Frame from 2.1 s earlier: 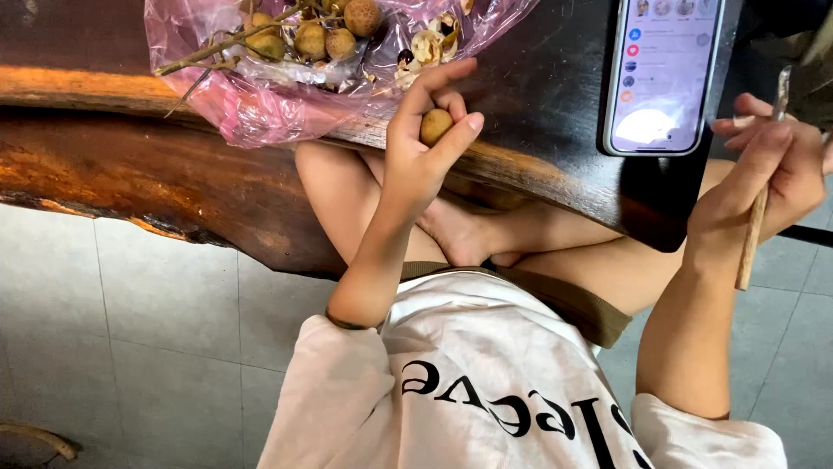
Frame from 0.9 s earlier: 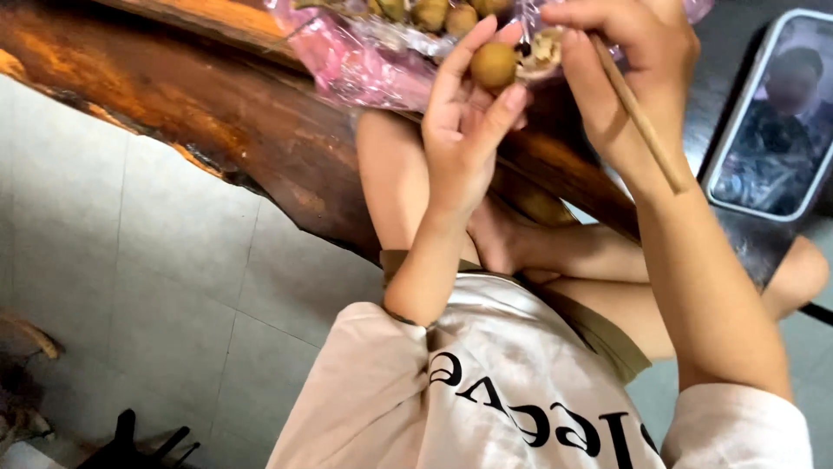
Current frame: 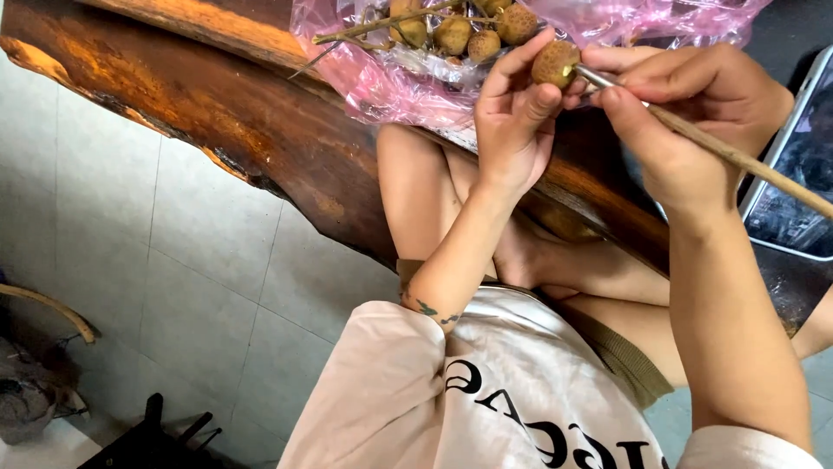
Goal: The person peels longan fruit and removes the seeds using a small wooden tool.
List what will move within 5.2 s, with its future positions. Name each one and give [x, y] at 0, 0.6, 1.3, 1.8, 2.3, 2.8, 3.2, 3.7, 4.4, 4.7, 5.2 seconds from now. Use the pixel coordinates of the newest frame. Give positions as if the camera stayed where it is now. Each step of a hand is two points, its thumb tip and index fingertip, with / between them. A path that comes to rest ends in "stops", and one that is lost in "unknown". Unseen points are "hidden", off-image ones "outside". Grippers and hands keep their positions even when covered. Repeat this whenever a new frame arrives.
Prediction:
longan fruit: [556, 64] [568, 69] [570, 68] [563, 66] [569, 58] [571, 56] [570, 56] [578, 66] [574, 63] stops
wooden tool with metal tip: [709, 143] [714, 160] [699, 181] [685, 173] [709, 125] [730, 116] [725, 118] [728, 149] [738, 145] [741, 109] [726, 129]
left hand: [546, 93]/[545, 45] [559, 89]/[565, 47] [570, 86]/[569, 52] [558, 85]/[556, 49] [562, 86]/[549, 48] [578, 85]/[560, 38] [576, 83]/[558, 34] [587, 93]/[571, 50] [570, 88]/[566, 44] [569, 84]/[555, 37] [578, 88]/[558, 44]
right hand: [617, 82]/[651, 91] [616, 109]/[637, 109] [610, 104]/[634, 118] [598, 102]/[626, 116] [641, 53]/[671, 60] [643, 51]/[676, 61] [619, 76]/[656, 75] [627, 90]/[659, 103] [639, 73]/[669, 102] [650, 55]/[684, 65] [633, 73]/[660, 84]

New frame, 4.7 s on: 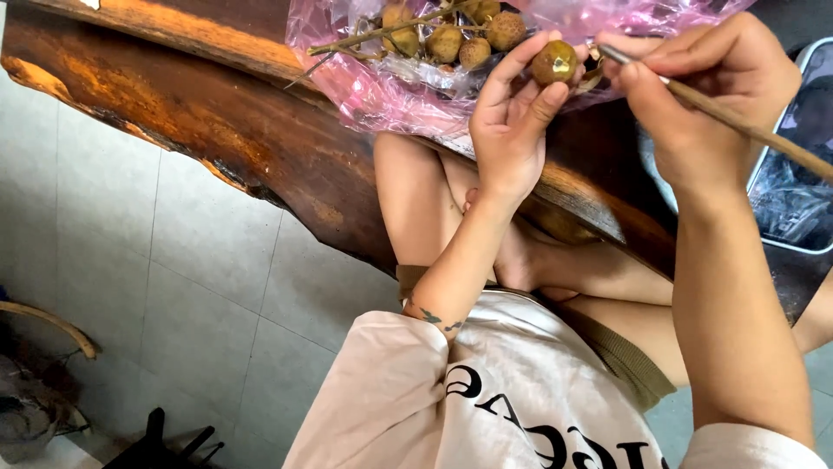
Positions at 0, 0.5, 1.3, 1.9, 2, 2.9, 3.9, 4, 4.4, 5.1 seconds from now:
longan fruit: [554, 64] [560, 67] [562, 67] [563, 68] [567, 69] [572, 70] [566, 63] [566, 63] [568, 63] [548, 58]
wooden tool with metal tip: [722, 113] [708, 134] [721, 117] [720, 87] [723, 95] [724, 123] [726, 110] [724, 114] [726, 120] [732, 114]
left hand: [557, 90]/[543, 46] [566, 95]/[546, 52] [569, 92]/[554, 56] [570, 95]/[555, 63] [571, 95]/[559, 62] [574, 93]/[566, 54] [566, 86]/[553, 40] [566, 85]/[555, 40] [564, 82]/[560, 41] [531, 77]/[539, 31]
right hand: [634, 63]/[667, 72] [617, 80]/[643, 90] [612, 71]/[646, 90] [610, 59]/[636, 65] [609, 64]/[636, 72] [611, 84]/[636, 90] [612, 77]/[648, 79] [612, 77]/[648, 92] [614, 78]/[647, 98] [620, 65]/[650, 69]

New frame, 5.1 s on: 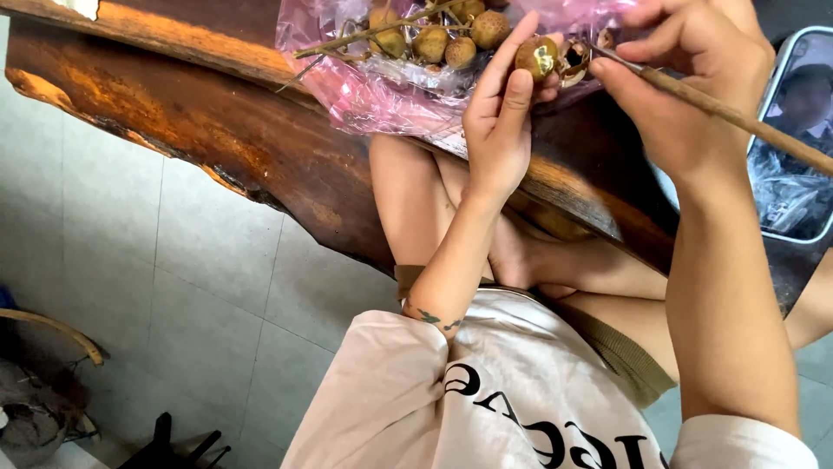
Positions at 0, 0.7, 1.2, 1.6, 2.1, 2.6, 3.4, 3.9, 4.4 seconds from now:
longan fruit: [536, 57] [548, 59] [548, 63] [550, 66] [533, 69] [554, 68] [576, 75] [555, 66] [560, 66]
wooden tool with metal tip: [718, 109] [699, 117] [676, 146] [694, 141] [727, 96] [723, 127] [655, 151] [687, 117] [656, 139]
left hand: [520, 77]/[527, 31] [541, 75]/[534, 29] [541, 79]/[539, 38] [534, 82]/[543, 40] [501, 77]/[516, 37] [549, 93]/[522, 35] [567, 94]/[570, 61] [541, 91]/[544, 51] [555, 91]/[553, 58]
right hand: [607, 63]/[636, 66] [578, 90]/[607, 86] [584, 81]/[614, 88] [590, 79]/[622, 91] [633, 58]/[663, 51] [618, 50]/[618, 38] [612, 73]/[614, 71] [627, 48]/[623, 37] [601, 80]/[598, 61]

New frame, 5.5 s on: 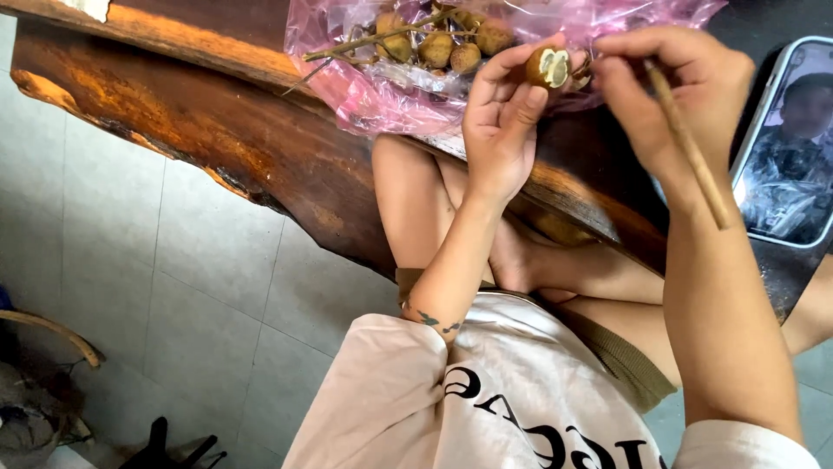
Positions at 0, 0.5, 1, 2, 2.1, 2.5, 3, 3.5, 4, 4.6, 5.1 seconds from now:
longan fruit: [548, 68] [559, 70] [567, 74] [552, 69] [553, 70] [561, 75] [561, 82] [559, 67] [568, 71] [567, 72] [559, 71]
wooden tool with metal tip: [679, 128] [662, 141] [672, 144] [658, 143] [648, 148] [632, 152] [650, 143] [665, 139] [669, 145] [681, 154] [706, 128]
left hand: [536, 91]/[533, 63] [551, 95]/[537, 66] [555, 96]/[544, 67] [540, 93]/[542, 43] [544, 93]/[543, 44] [550, 99]/[550, 49] [540, 97]/[559, 54] [539, 88]/[542, 46] [553, 95]/[555, 54] [541, 90]/[555, 54] [536, 89]/[548, 51]
right hand: [620, 58]/[612, 37] [599, 81]/[594, 60] [616, 84]/[612, 76] [609, 76]/[601, 62] [597, 87]/[595, 72] [606, 82]/[602, 81] [630, 85]/[628, 76] [591, 80]/[593, 64] [605, 82]/[598, 66] [608, 78]/[603, 70] [590, 70]/[586, 67]

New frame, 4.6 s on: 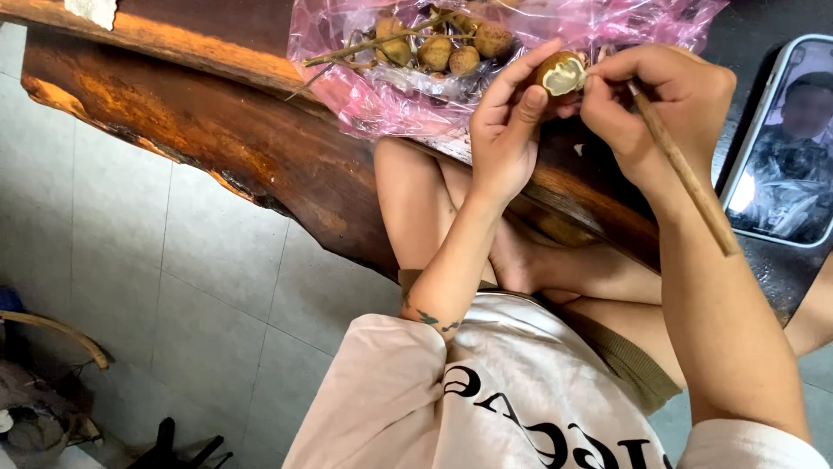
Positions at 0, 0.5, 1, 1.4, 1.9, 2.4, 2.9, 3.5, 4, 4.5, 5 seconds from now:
wooden tool with metal tip: [674, 154] [699, 128] [666, 148] [662, 150] [677, 132] [680, 136] [671, 144] [668, 131] [677, 140] [679, 137] [684, 137]
left hand: [536, 92]/[550, 57] [531, 91]/[542, 54] [543, 98]/[552, 59] [534, 91]/[557, 62] [527, 86]/[547, 56] [534, 89]/[552, 57] [520, 79]/[556, 62] [550, 94]/[537, 53] [556, 100]/[544, 58] [548, 94]/[546, 55] [529, 88]/[549, 53]
right hand: [600, 80]/[595, 72] [583, 72]/[579, 70] [597, 73]/[593, 77] [603, 87]/[599, 81] [571, 82]/[576, 66] [587, 71]/[583, 62] [593, 76]/[591, 73] [580, 73]/[582, 60] [588, 66]/[584, 58] [589, 65]/[586, 64] [585, 68]/[582, 67]

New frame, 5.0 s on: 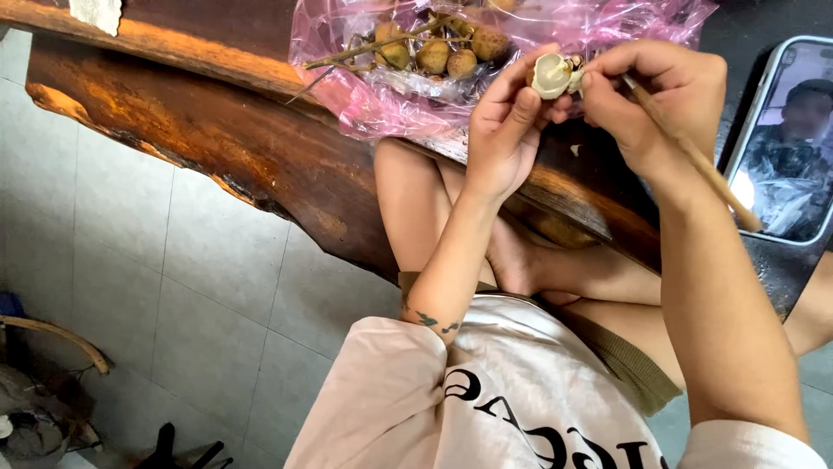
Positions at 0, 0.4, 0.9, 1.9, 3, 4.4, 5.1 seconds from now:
wooden tool with metal tip: [679, 141] [673, 136] [651, 143] [669, 142] [638, 151] hidden [663, 149]
left hand: [526, 93]/[546, 59] [534, 94]/[545, 56] [531, 94]/[551, 59] [530, 91]/[556, 58] [552, 102]/[545, 61] [523, 94]/[530, 57] [530, 95]/[525, 53]
right hand: [581, 74]/[578, 72] [571, 74]/[573, 54] [598, 70]/[597, 70] [582, 73]/[584, 71] [580, 92]/[588, 85] [621, 40]/[624, 20] [587, 91]/[617, 101]

